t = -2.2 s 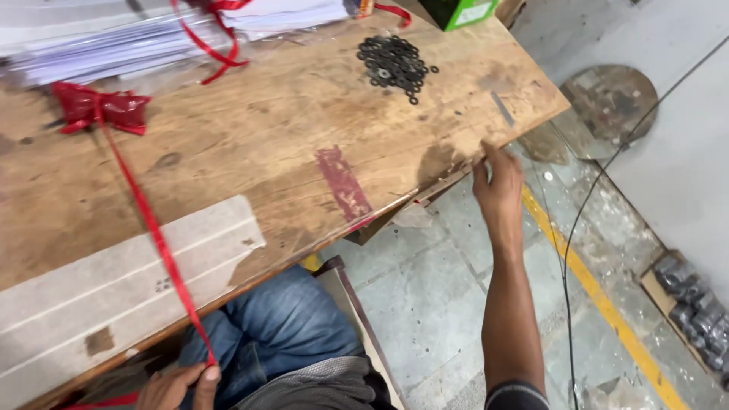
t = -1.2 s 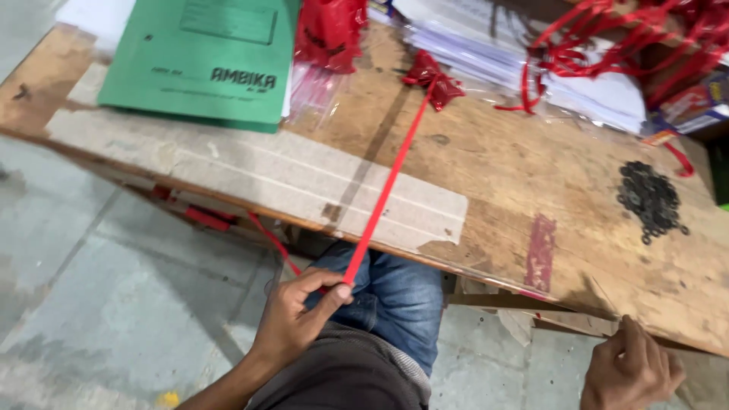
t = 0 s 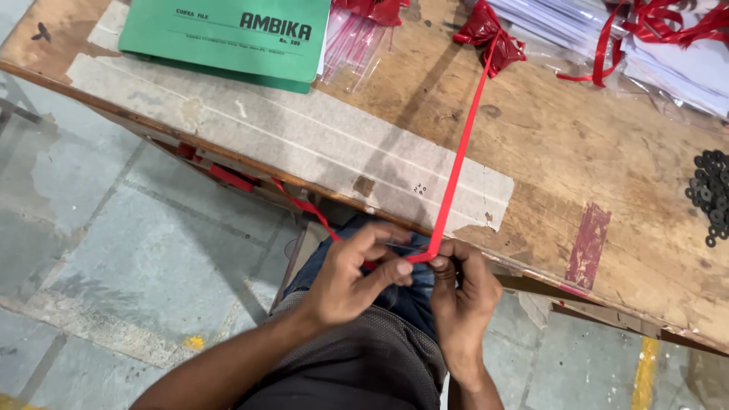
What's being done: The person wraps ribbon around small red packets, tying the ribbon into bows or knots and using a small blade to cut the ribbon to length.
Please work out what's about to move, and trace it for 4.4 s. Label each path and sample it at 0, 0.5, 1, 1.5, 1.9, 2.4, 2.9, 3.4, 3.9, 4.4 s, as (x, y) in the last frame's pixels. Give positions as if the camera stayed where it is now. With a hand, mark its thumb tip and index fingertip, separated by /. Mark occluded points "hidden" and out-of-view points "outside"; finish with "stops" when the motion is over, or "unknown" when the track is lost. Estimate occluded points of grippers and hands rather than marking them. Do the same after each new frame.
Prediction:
small metal blade: (415, 247) (472, 236) (491, 226) (494, 225) (547, 236) (556, 247) (612, 228) (440, 286) (441, 266) (468, 267)
long red ribbon: (424, 255) (474, 217) (478, 224) (481, 231) (481, 228) (350, 235) (293, 236) (311, 247) (354, 235) (373, 227)
left hand: (405, 264)/(408, 240) (471, 238)/(484, 226) (477, 234)/(484, 223) (478, 239)/(484, 227) (475, 235)/(478, 230) (447, 309)/(471, 250) (350, 304)/(352, 298) (361, 314)/(364, 308) (429, 313)/(427, 224) (479, 284)/(487, 273)
right hand: (437, 252)/(441, 248) (496, 243)/(502, 249) (530, 233)/(530, 242) (526, 230)/(524, 242) (586, 245)/(581, 256) (588, 266)/(583, 278) (656, 250)/(660, 250) (455, 288)/(461, 287) (472, 279)/(484, 278) (509, 283)/(518, 285)

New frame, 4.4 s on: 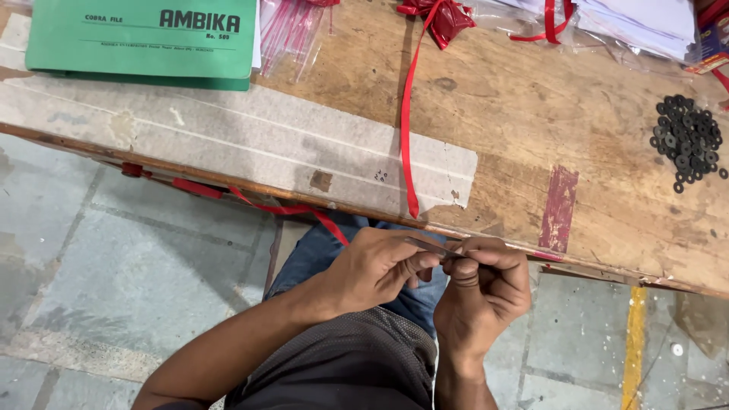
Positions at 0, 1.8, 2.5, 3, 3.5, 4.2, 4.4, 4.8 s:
small metal blade: (431, 247) (530, 138) stops
red packet tied with ribbon: (437, 16) outside outside hidden hidden hidden hidden hidden
long red ribbon: (325, 222) hidden hidden (249, 219) (188, 246) hidden hidden hidden
right hand: (467, 258)/(478, 259) outside outside unknown

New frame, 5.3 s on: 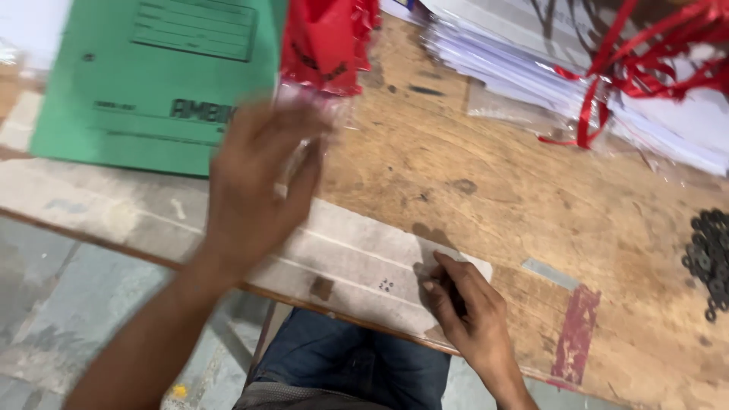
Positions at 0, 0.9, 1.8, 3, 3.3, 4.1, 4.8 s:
red HARDWARE packet: (322, 51) (450, 234) (481, 258) (454, 277) (460, 276) (454, 259) (471, 237)
left hand: (314, 150)/(322, 128) (445, 229)/(464, 218) (450, 271)/(457, 267) (433, 271)/(463, 194) (433, 271)/(461, 200) (428, 263)/(450, 237) (439, 219)/(448, 214)
right hand: (427, 287)/(434, 258) (447, 276)/(501, 216) (476, 302)/(510, 251) (479, 292)/(538, 238) (460, 283)/(458, 232) (468, 265)/(466, 251) (515, 247)/(512, 239)

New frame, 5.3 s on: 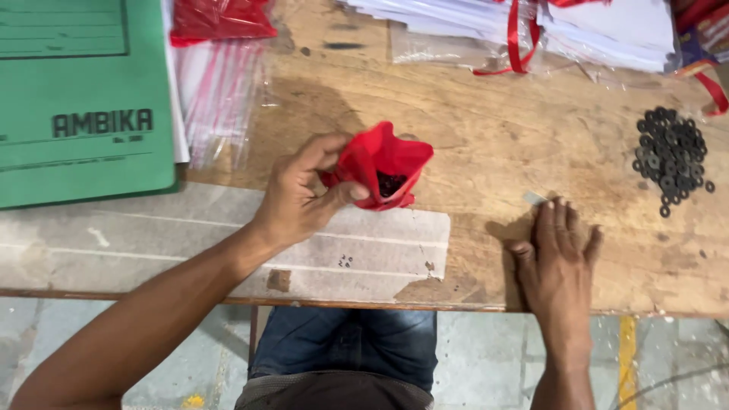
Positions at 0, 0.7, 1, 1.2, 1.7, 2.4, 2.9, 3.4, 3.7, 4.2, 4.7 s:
red HARDWARE packet: (382, 169) (368, 161) (364, 163) (367, 156) (360, 159) (359, 169) (354, 184) stops
left hand: (357, 181)/(353, 143) (330, 153)/(321, 159) (328, 148)/(317, 154) (317, 139)/(308, 147) (314, 140)/(298, 139) (331, 159)/(329, 134) (327, 161)/(317, 158) (315, 163)/(333, 152) (337, 173)/(329, 152) (328, 163)/(332, 156) (329, 177)/(328, 158)
right hand: (509, 239)/(542, 202) (384, 190)/(405, 161) (401, 178)/(407, 176) (414, 171)/(437, 143) (416, 165)/(449, 141) (404, 171)/(415, 142) (399, 178)/(402, 172) (409, 179)/(397, 171) (388, 193)/(397, 165) (401, 181)/(404, 174) (403, 183)/(406, 178)

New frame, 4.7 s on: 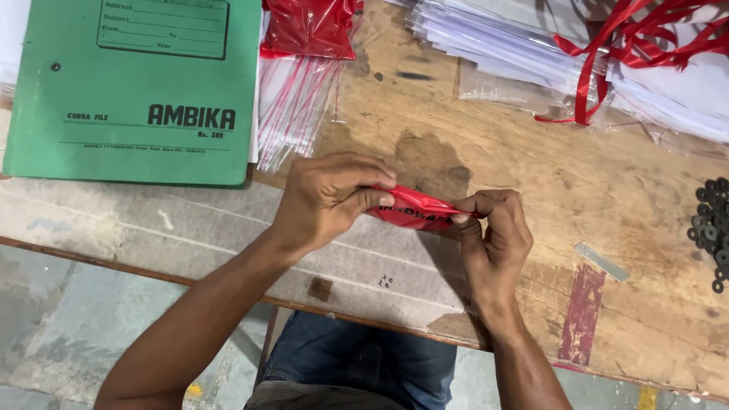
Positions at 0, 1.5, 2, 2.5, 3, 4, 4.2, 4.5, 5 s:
left hand: (389, 198)/(393, 181) (402, 198)/(401, 179) (399, 198)/(389, 190) (400, 196)/(371, 193) (392, 202)/(401, 192) (402, 204)/(374, 205) (401, 209)/(401, 199) (428, 245)/(427, 229) (399, 252)/(414, 235)
right hand: (460, 213)/(465, 210) (451, 210)/(453, 206) (445, 215)/(444, 215) (456, 207)/(453, 210) (449, 208)/(436, 207) (436, 208)/(446, 207) (431, 210)/(454, 194) unknown

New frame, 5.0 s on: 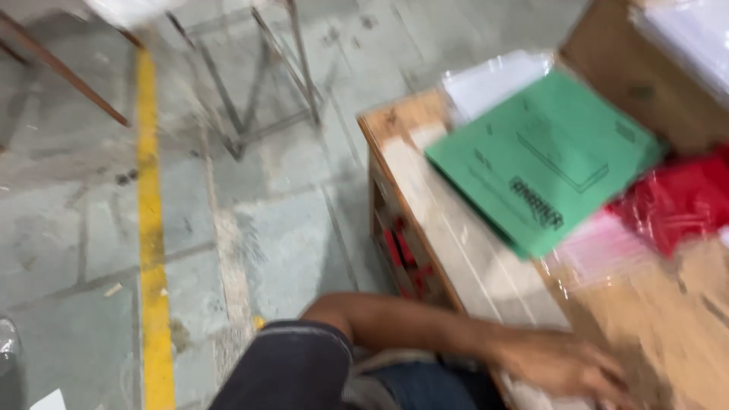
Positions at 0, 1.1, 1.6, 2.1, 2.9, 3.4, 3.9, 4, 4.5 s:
long red ribbon: (419, 277) (419, 277) (426, 272) (496, 336) outside (632, 393) (544, 345) (545, 350) (572, 351)
red HARDWARE packet: hidden (380, 370) (365, 381) (466, 399) (612, 377) outside (566, 362) (568, 372) (578, 387)
left hand: (594, 399)/(622, 398) (367, 368)/(376, 363) (345, 377)/(353, 374) (439, 382)/(459, 369) (596, 363)/(608, 358) outside (579, 373)/(585, 366) (589, 375)/(595, 371) (598, 375)/(587, 369)
right hand: (625, 403)/(646, 389) (422, 340)/(419, 320) (408, 292)/(408, 277) (555, 379)/(551, 365) outside (646, 400)/(647, 385) (605, 374)/(600, 376) (626, 381)/(621, 387) outside

